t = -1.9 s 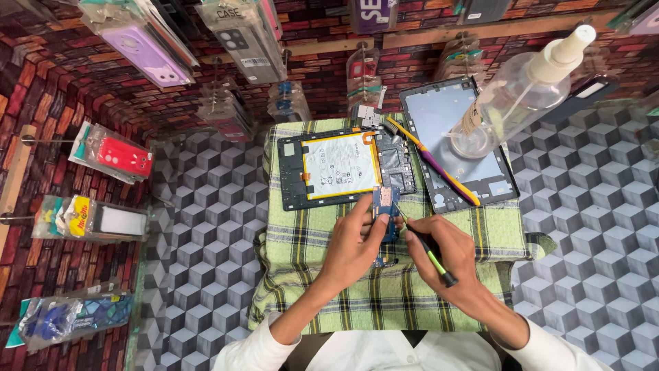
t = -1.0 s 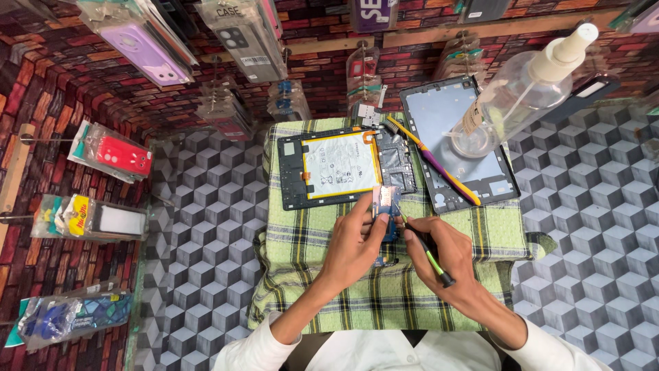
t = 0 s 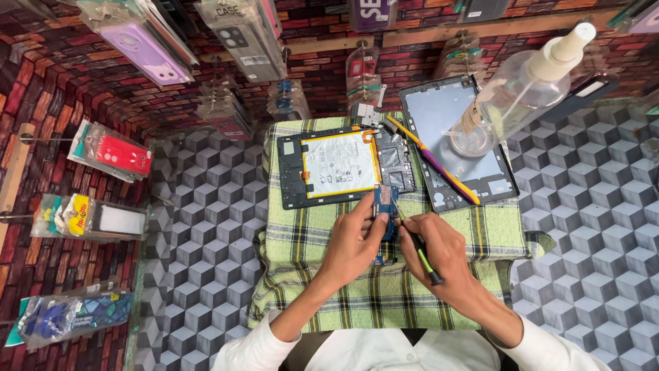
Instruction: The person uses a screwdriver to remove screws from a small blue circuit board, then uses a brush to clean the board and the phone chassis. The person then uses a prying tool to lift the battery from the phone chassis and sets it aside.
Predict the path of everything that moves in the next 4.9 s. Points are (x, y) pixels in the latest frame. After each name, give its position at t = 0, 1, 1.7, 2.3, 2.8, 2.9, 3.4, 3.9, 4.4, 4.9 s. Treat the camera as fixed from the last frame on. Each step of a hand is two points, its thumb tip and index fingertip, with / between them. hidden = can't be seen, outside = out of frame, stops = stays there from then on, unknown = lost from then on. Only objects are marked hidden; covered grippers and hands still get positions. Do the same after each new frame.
black and green screwdriver: (420, 249) (427, 247) (428, 247) (416, 251) (423, 251) (426, 249) (428, 246) (429, 249) (434, 250) (449, 242)
left hand: (386, 215)/(388, 195) (386, 214)/(390, 196) (386, 216)/(391, 200) (386, 213)/(385, 183) (388, 212)/(388, 184) (388, 213)/(387, 184) (386, 214)/(387, 189) (385, 211)/(383, 198) (389, 214)/(386, 196) (380, 217)/(382, 178)
right hand: (404, 231)/(411, 225) (406, 225)/(413, 225) (408, 224)/(413, 224) (403, 231)/(408, 223) (408, 228)/(412, 223) (409, 227)/(414, 224) (409, 224)/(413, 218) (408, 229)/(417, 223) (413, 230)/(421, 222) (429, 224)/(436, 213)

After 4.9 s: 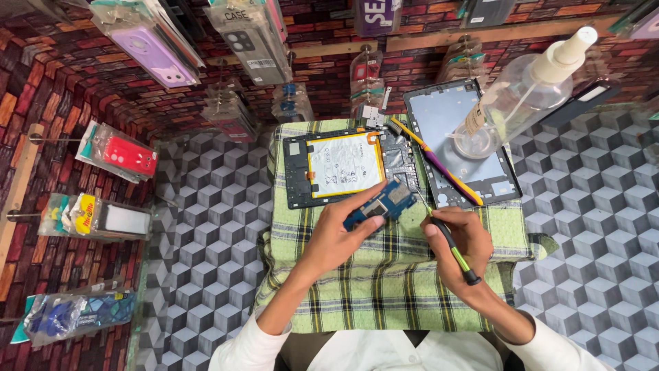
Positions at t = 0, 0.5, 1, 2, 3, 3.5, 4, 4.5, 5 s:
small blue circuit board: (384, 205) (387, 205) (392, 205) (394, 204) stops
black and green screwdriver: (451, 244) (458, 243) (460, 243) (452, 245) (429, 254) (436, 252) stops
left hand: (383, 219)/(385, 180) (383, 216)/(379, 193) (386, 211)/(386, 188) stops
right hand: (431, 227)/(438, 215) (438, 231)/(434, 218) (439, 234)/(441, 226) (433, 237)/(438, 229) (420, 244)/(421, 232) (422, 239)/(428, 233) (420, 239)/(427, 232) (419, 239)/(426, 232) (419, 234)/(423, 229)

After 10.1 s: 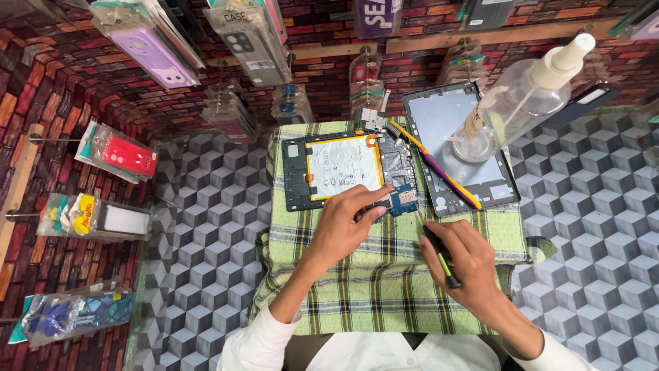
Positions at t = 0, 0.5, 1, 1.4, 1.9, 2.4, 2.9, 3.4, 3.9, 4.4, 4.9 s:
black and green screwdriver: (439, 253) (441, 250) (440, 256) (437, 257) (437, 256) (443, 254) (452, 251) (454, 243) stops
right hand: (425, 240)/(430, 222) (428, 241)/(431, 230) (428, 243)/(427, 232) (427, 253)/(422, 231) (430, 246)/(425, 231) (435, 243)/(430, 233) (442, 240)/(436, 228) stops

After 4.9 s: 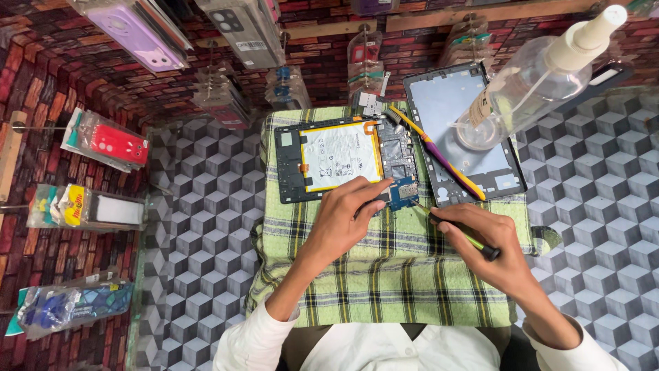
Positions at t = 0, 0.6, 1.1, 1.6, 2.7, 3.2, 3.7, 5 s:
small blue circuit board: (395, 195) (395, 195) (395, 195) (412, 203) (395, 195) stops
black and green screwdriver: (459, 232) (461, 232) (463, 228) (442, 230) (463, 229) (459, 234) (453, 241) (446, 245)
left hand: (383, 203)/(392, 177) (384, 204)/(391, 178) (384, 204)/(390, 178) (400, 210)/(412, 185) (384, 206)/(390, 177) stops
right hand: (445, 229)/(437, 210) (449, 224)/(438, 211) (449, 223)/(438, 210) (428, 233)/(419, 219) (453, 221)/(442, 210) (446, 224)/(437, 213) (441, 229)/(435, 216) (435, 232)/(430, 222)

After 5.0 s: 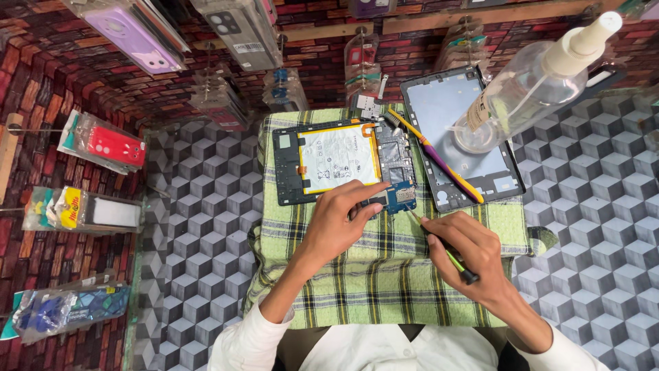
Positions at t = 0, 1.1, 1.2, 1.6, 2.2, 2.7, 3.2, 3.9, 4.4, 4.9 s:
black and green screwdriver: (444, 247) (443, 247) (445, 247) (457, 248) (430, 263) (437, 259) stops
right hand: (433, 235)/(428, 225) (431, 236)/(426, 223) (434, 235)/(430, 224) (445, 236)/(436, 221) (418, 261)/(407, 240) (423, 253)/(414, 236) stops

